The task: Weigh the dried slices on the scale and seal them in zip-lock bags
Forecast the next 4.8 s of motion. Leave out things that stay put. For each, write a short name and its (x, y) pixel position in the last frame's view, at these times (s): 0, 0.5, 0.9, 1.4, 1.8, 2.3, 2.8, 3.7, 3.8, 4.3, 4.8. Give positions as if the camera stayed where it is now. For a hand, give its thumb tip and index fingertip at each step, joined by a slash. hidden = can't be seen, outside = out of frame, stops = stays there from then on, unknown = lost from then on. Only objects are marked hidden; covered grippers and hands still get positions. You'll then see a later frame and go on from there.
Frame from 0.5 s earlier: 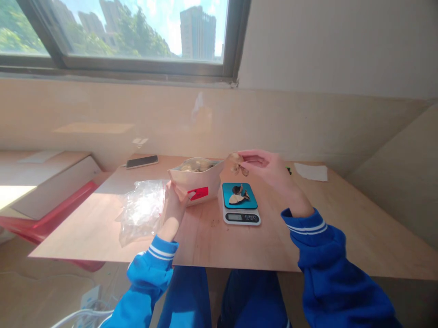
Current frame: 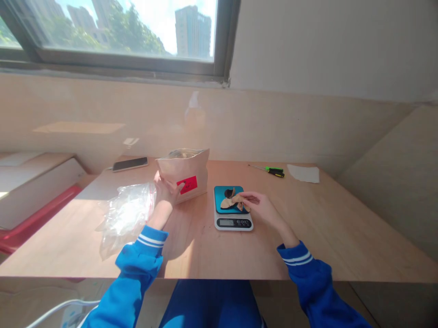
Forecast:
brown paper pouch with red label: (184, 176) (185, 178) (185, 178) (185, 178) (185, 178) (187, 186) (182, 197) (186, 178) stops
small tan dried slice with dark edge: hidden hidden hidden hidden hidden hidden hidden (221, 169) (218, 184) (221, 191) (221, 193)
left hand: (184, 184)/(162, 170) (179, 197)/(154, 180) (141, 223)/(138, 210) (135, 220)/(132, 205) (170, 190)/(150, 171) (186, 198)/(177, 182) (187, 206)/(181, 194) (181, 183)/(170, 176) (179, 180)/(169, 175) (181, 180)/(167, 172) (163, 196)/(151, 184)
right hand: (240, 199)/(238, 196) (239, 196)/(234, 193) (257, 211)/(251, 205) (257, 212)/(250, 209) (256, 205)/(249, 203) (200, 181)/(191, 187) (185, 196)/(186, 200) (227, 173)/(226, 173) (223, 184)/(224, 184) (226, 186)/(223, 185) (243, 198)/(237, 199)

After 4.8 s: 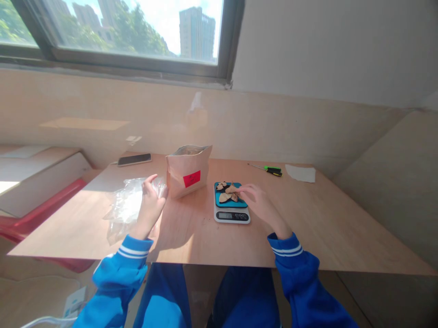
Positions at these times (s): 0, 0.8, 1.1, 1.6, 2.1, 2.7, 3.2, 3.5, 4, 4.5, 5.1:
clear zip-lock bag: hidden (138, 198) (136, 194) (201, 222) (199, 227) (197, 212) (201, 214) (205, 211) (202, 212) (200, 213) (201, 216)
bunch of tan dried slices: (233, 192) (236, 194) (236, 194) (236, 194) (236, 194) (235, 194) (244, 190) (243, 185) hidden hidden hidden
left hand: (167, 188)/(156, 177) (152, 210)/(148, 203) (159, 214)/(152, 204) (206, 254)/(205, 234) (182, 237)/(183, 225) (191, 212)/(187, 207) (195, 216)/(189, 212) (199, 212)/(193, 205) (194, 211)/(190, 209) (191, 213)/(186, 209) (190, 215)/(187, 211)
right hand: (242, 192)/(235, 193) (270, 234)/(263, 231) (240, 235)/(232, 230) (219, 235)/(217, 235) (214, 235)/(218, 242) (233, 199)/(228, 188) (236, 192)/(238, 179) (235, 186)/(240, 172) (233, 187)/(227, 180) (224, 196)/(227, 192) (228, 198)/(227, 194)

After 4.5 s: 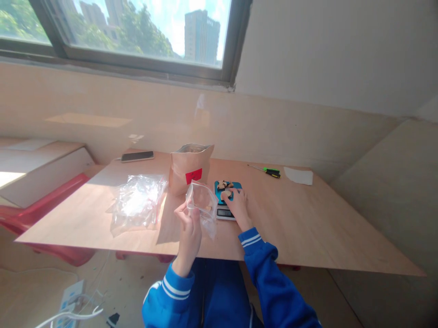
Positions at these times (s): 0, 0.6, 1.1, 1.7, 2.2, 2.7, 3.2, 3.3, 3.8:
clear zip-lock bag: (201, 208) (201, 210) (202, 211) (197, 211) (195, 212) (196, 210) (195, 213) (197, 212) (208, 231)
tan and dark dried slices: (226, 195) (231, 194) (219, 183) hidden hidden hidden hidden hidden hidden
left hand: (193, 207)/(188, 204) (191, 208)/(188, 206) (194, 208)/(190, 207) (188, 209)/(184, 207) (185, 210)/(181, 207) (187, 210)/(182, 209) (186, 216)/(179, 211) (189, 218)/(180, 211) (179, 215)/(183, 204)
right hand: (224, 194)/(227, 190) (228, 196)/(227, 192) (219, 188)/(217, 182) (218, 186)/(217, 180) (224, 182)/(224, 182) (205, 197)/(200, 190) (208, 223)/(206, 223) (211, 220)/(209, 222) (236, 228)/(231, 228)

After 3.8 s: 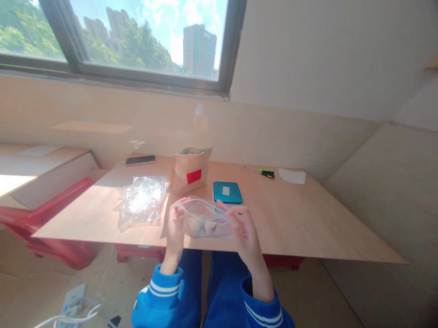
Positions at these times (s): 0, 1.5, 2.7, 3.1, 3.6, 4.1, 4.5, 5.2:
clear zip-lock bag: (207, 220) (209, 228) (208, 224) (207, 226) (205, 228) stops
left hand: (182, 207)/(185, 200) (184, 211)/(186, 214) (183, 211)/(185, 212) (181, 211)/(183, 213) (176, 213)/(180, 215) (187, 214)/(186, 214) (187, 214)/(186, 213) (188, 216)/(189, 210)

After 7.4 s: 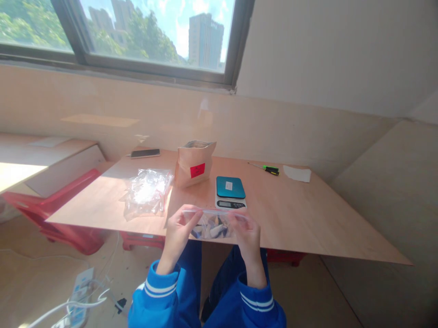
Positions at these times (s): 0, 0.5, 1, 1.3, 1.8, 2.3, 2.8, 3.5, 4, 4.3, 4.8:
clear zip-lock bag: (213, 226) (213, 227) (214, 228) (215, 226) (215, 224) (216, 225) (218, 225) (217, 227) (210, 228) (205, 225) (248, 207)
left hand: (201, 212)/(199, 213) (201, 213)/(203, 209) (207, 216)/(208, 217) (208, 214)/(207, 218) (209, 217)/(209, 217) (211, 219)/(211, 219) (214, 218)/(214, 219) (212, 218)/(213, 217) (192, 210)/(195, 220) (183, 207)/(188, 213) (182, 201)/(187, 194)
right hand: (230, 214)/(228, 216) (227, 219)/(222, 213) (223, 217)/(223, 221) (224, 216)/(223, 219) (223, 219)/(222, 217) (224, 217)/(221, 220) (223, 220)/(221, 219) (226, 214)/(222, 221) (225, 218)/(222, 223) (223, 224)/(221, 206) (256, 211)/(259, 207)

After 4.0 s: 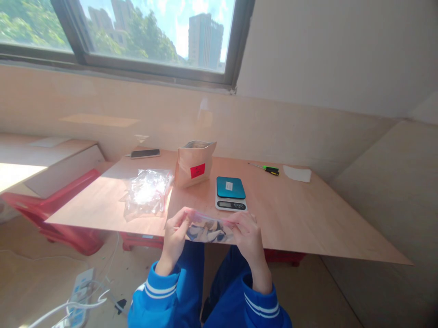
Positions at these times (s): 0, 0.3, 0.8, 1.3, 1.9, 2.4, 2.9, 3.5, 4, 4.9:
brown paper pouch with red label: (196, 164) (196, 164) (196, 164) (196, 164) (200, 168) (197, 177) (199, 177) (198, 175) (198, 176) (202, 172)
clear zip-lock bag: (210, 229) (205, 226) (248, 207) (279, 205) (270, 197) (276, 197) stops
dark dried slice: hidden hidden hidden hidden hidden hidden hidden (217, 173) (215, 176) (235, 179)
left hand: (193, 211)/(195, 221) (183, 208)/(188, 214) (182, 202)/(187, 195) (188, 170)/(172, 156) (186, 170)/(188, 167) (189, 188)/(195, 178) (194, 188)/(199, 178) (191, 182)/(195, 175) (191, 183)/(195, 176) (187, 177)/(191, 171)
right hand: (226, 219)/(223, 224) (223, 224)/(221, 207) (256, 211)/(259, 207) (283, 203)/(304, 203) (267, 196)/(265, 186) (206, 175)/(202, 176) unknown

